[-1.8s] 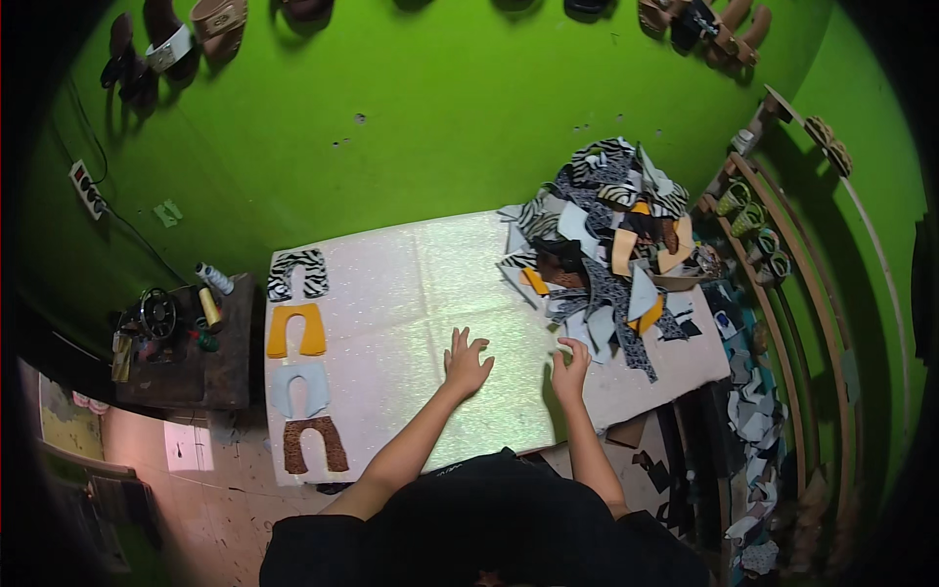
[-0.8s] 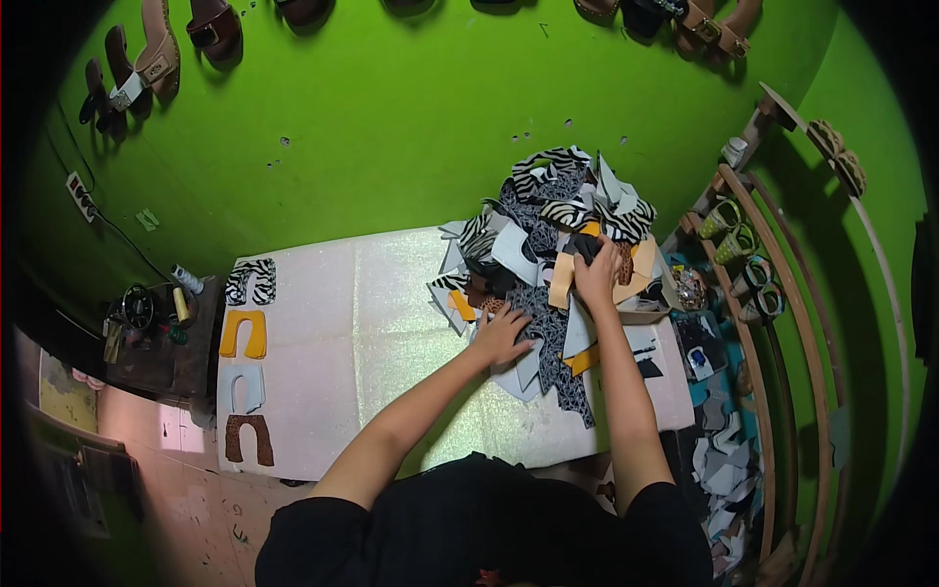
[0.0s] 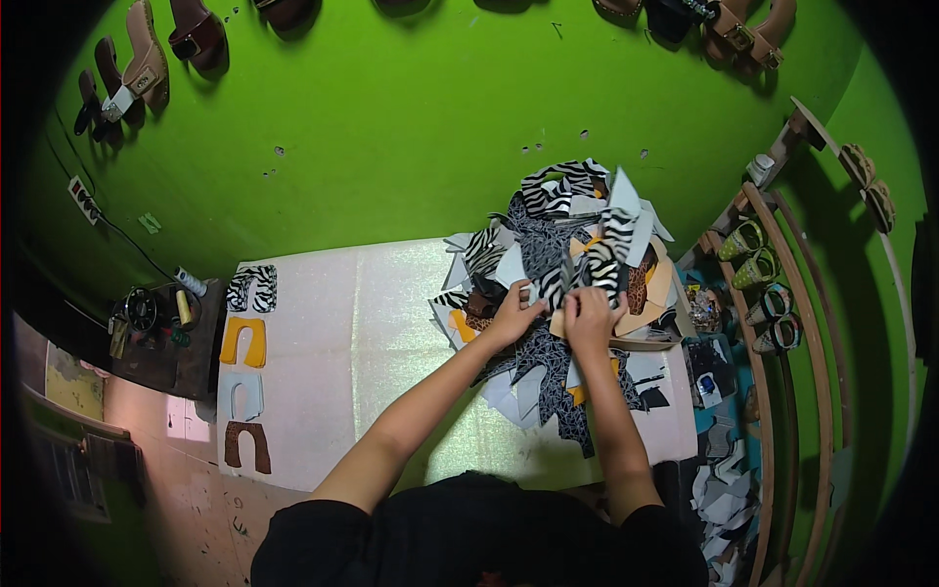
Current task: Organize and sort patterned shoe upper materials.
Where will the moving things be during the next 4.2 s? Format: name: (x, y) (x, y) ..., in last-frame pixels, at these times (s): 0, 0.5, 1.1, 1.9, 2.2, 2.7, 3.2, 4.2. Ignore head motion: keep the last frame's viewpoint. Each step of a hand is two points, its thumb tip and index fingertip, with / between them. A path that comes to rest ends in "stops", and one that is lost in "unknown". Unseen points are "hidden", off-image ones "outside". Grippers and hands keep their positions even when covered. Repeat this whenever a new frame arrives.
zebra-print shoe upper: (610, 249) (515, 290) (509, 283) (575, 316) (554, 351) (533, 346) (361, 380) (276, 362)
zebra-print shoe upper: (553, 285) (522, 319) (496, 346) (494, 369) (491, 367) (476, 362) (374, 386) (293, 359)
left hand: (545, 301)/(530, 281) (525, 336)/(515, 317) (486, 336)/(487, 328) (484, 409)/(480, 377) (481, 394)/(475, 378) (442, 347)/(464, 347) (363, 360)/(391, 358) (281, 363)/(299, 364)
right hand: (572, 297)/(574, 297) (521, 353)/(524, 351) (554, 302)/(574, 290) (585, 325)/(570, 324) (574, 350)/(554, 348) (556, 370)/(552, 338) (367, 414)/(367, 376) (322, 379)/(308, 366)

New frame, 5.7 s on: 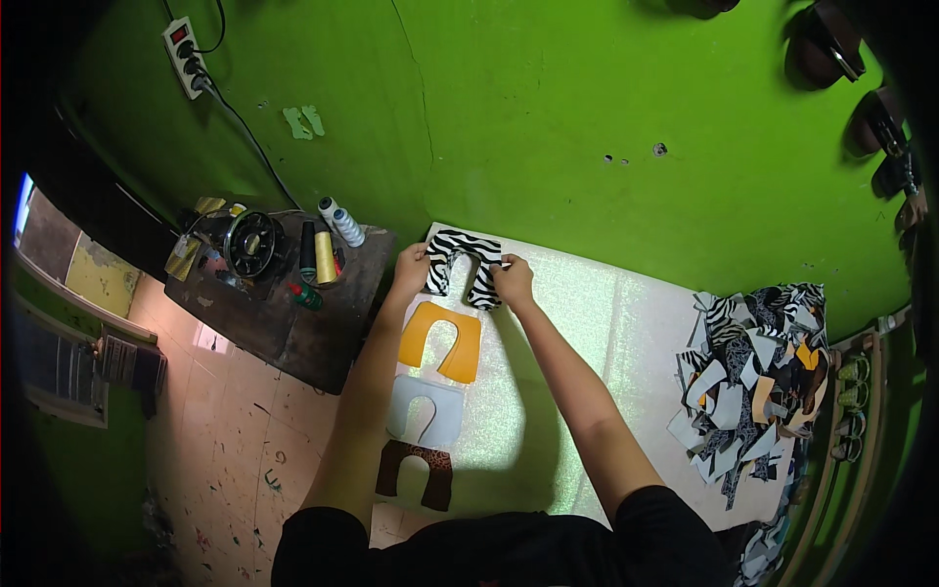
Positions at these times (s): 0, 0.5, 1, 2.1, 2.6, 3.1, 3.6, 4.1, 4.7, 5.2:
zebra-print shoe upper: hidden hidden hidden hidden hidden (715, 394) (677, 423) (654, 416) (671, 413) (676, 428)
zebra-print shoe upper: hidden hidden hidden hidden hidden hidden (757, 384) (736, 389) (749, 417) (717, 461)
left hand: (428, 255)/(433, 244) (445, 268)/(437, 255) (454, 285)/(442, 254) (586, 432)/(588, 407) (658, 456)/(664, 437) (691, 434)/(697, 405) (694, 408)/(690, 405) (657, 411)/(656, 409) (669, 408)/(676, 401) (675, 425)/(680, 413)
right hand: (494, 267)/(499, 263) (494, 274)/(506, 269) (473, 300)/(495, 265) (612, 449)/(634, 432) (705, 425)/(727, 410) (735, 406)/(735, 403) (740, 393)/(748, 380) (739, 405)/(738, 405) (754, 418)/(756, 416) (735, 455)/(733, 450)

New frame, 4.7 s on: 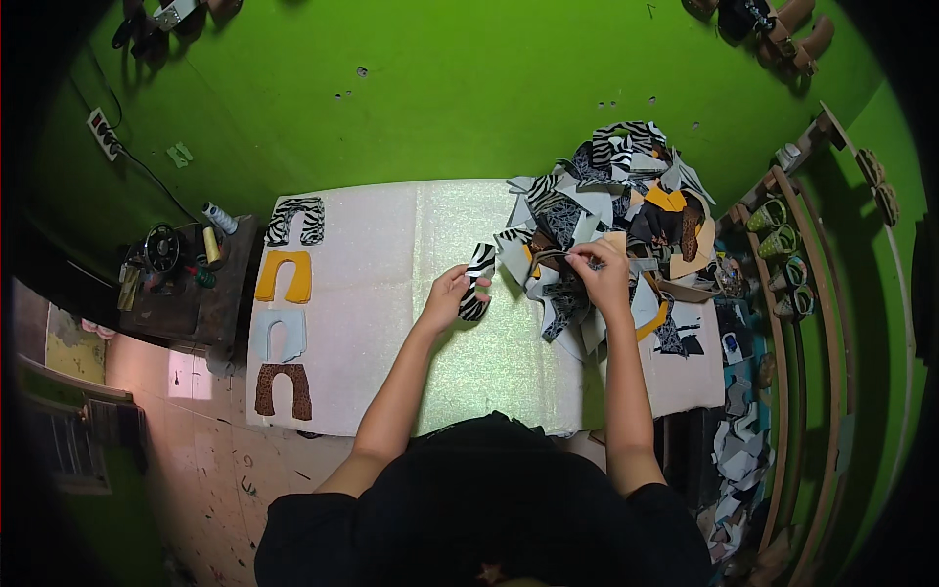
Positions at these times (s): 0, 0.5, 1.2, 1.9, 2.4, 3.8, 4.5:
zebra-print shoe upper: (477, 282) (471, 288) (411, 345) (345, 343) (325, 335) (304, 213) hidden
zebra-print shoe upper: (565, 260) (502, 306) (427, 318) (353, 312) (325, 300) (297, 207) (299, 207)
left hand: (468, 275)/(481, 269) (460, 282)/(474, 274) (407, 350)/(436, 316) (339, 330)/(362, 312) (316, 308)/(339, 313) (286, 223)/(288, 209) (302, 231)/(291, 215)
right hand: (572, 259)/(575, 257) (523, 289)/(524, 287) (453, 299)/(458, 298) (382, 296)/(379, 306) (364, 286)/(362, 292) (330, 214)/(331, 208) (324, 221)/(319, 209)

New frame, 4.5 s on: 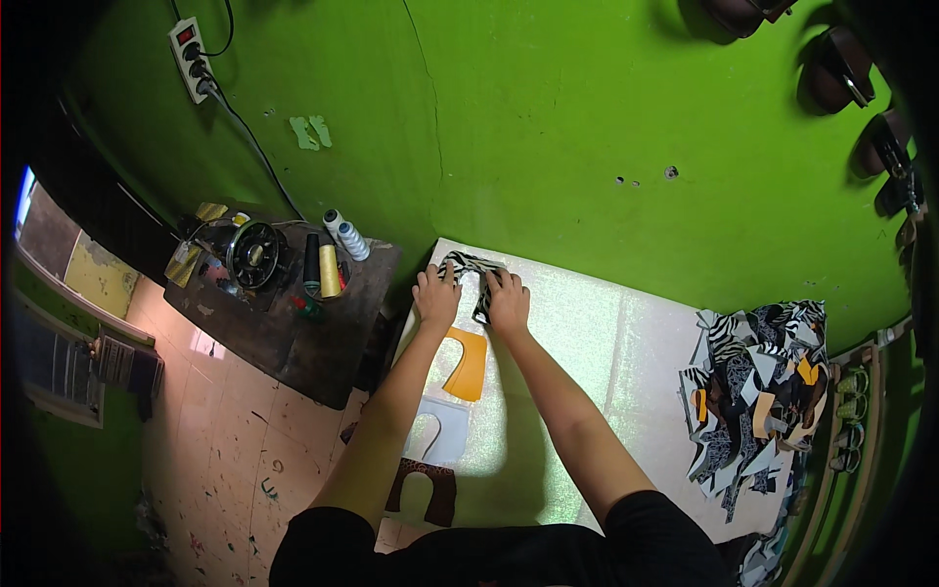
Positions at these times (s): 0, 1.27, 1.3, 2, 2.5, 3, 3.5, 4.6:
zebra-print shoe upper: hidden hidden hidden hidden (762, 352) (739, 393) (726, 426) (693, 485)
zebra-print shoe upper: hidden (796, 314) (796, 314) (796, 314) (796, 314) (777, 309) (778, 373) (723, 454)
left hand: (459, 289)/(448, 264) (639, 451)/(641, 420) (645, 457)/(648, 426) (749, 400)/(758, 373) (753, 376)/(762, 362) (725, 405)/(734, 402) (723, 414)/(726, 406) (716, 447)/(717, 443)
right hand: (496, 291)/(491, 272) (659, 486)/(660, 479) (660, 486)/(662, 480) (748, 464)/(751, 458) (806, 369)/(811, 360) (786, 319)/(788, 310) (774, 396)/(775, 391) (733, 465)/(732, 446)

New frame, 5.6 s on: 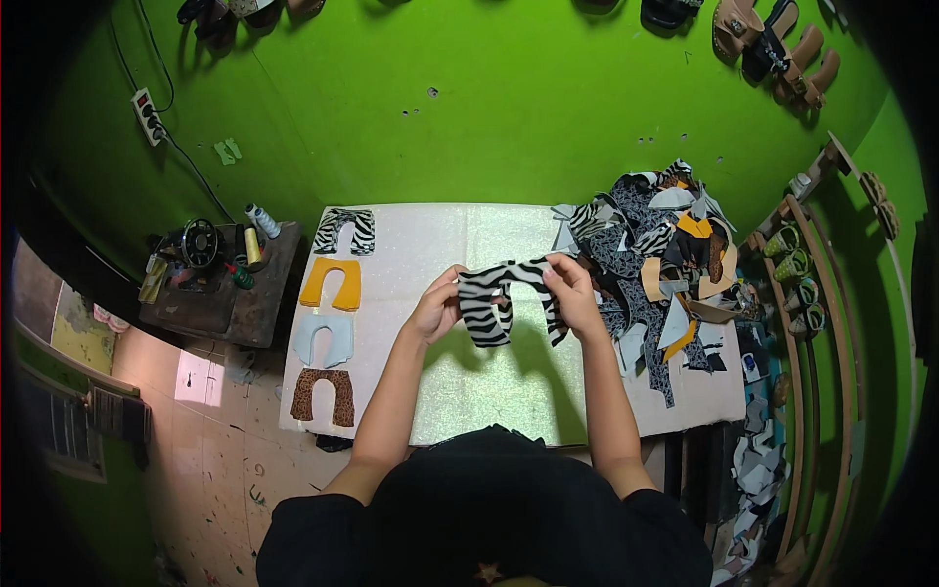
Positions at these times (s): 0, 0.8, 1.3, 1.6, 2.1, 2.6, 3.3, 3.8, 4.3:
zebra-print shoe upper: (484, 305) (441, 320) (406, 298) (390, 287) (352, 226) hidden hidden hidden hidden
zebra-print shoe upper: (514, 276) (448, 290) (410, 289) (389, 282) (352, 221) (355, 221) (347, 221) stops
left hand: (462, 287)/(472, 279) (429, 305)/(441, 274) (383, 296)/(389, 283) (374, 290)/(378, 280) (335, 234)/(337, 228) (344, 234)/(334, 220) (428, 262)/(421, 242) (551, 293)/(551, 271) (598, 293)/(596, 277)
right hand: (539, 272)/(534, 267) (472, 288)/(468, 280) (432, 304)/(430, 293) (413, 297)/(407, 287) (371, 228)/(384, 216) (375, 240)/(377, 228) (463, 286)/(467, 270) (622, 266)/(641, 249) (636, 259)/(648, 228)

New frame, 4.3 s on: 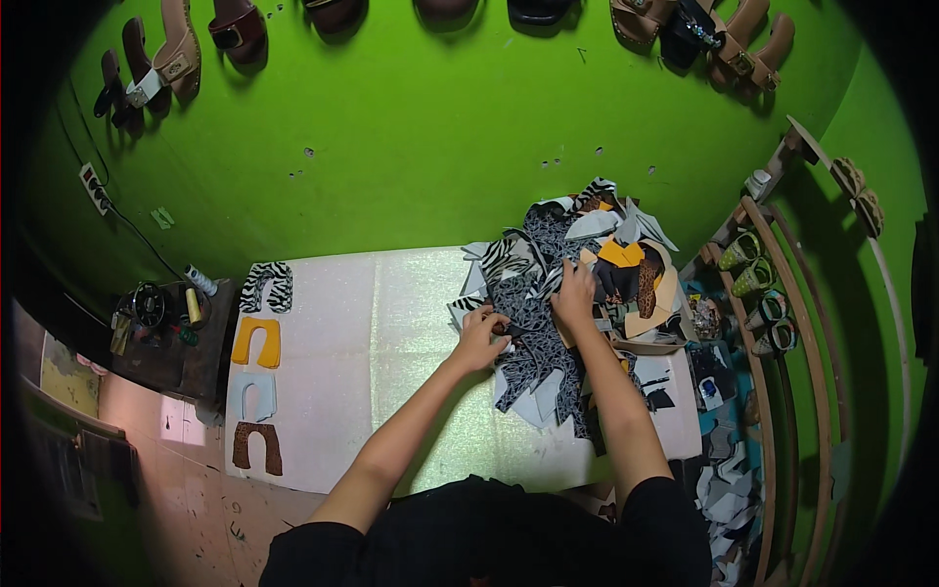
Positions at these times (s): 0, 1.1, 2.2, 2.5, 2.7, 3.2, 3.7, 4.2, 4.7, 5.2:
grey fabric piece: (565, 273) (551, 297) (569, 292) (565, 298) (561, 293) (564, 290) (568, 289) (559, 292) stops
grey-backed shoe upper: (591, 225) (591, 225) (591, 225) (591, 225) (591, 225) (591, 225) (591, 225) (595, 229) (578, 235) (584, 245)
left hand: (507, 340)/(505, 322) (546, 284)/(540, 284) (548, 295)/(553, 294) (541, 300)/(547, 302) (542, 297)/(546, 301) (556, 306)/(549, 299) (551, 288)/(543, 275) (591, 247)/(583, 214) (572, 273)/(556, 238) (542, 251)/(527, 257)
right hand: (557, 295)/(569, 258) (553, 312)/(569, 282) (550, 312)/(550, 294) (552, 308)/(548, 298) (555, 298)/(559, 287) (559, 301)/(581, 272) (615, 238)/(633, 221) (608, 232)/(630, 221) (591, 248)/(597, 227) (583, 275)/(600, 252)

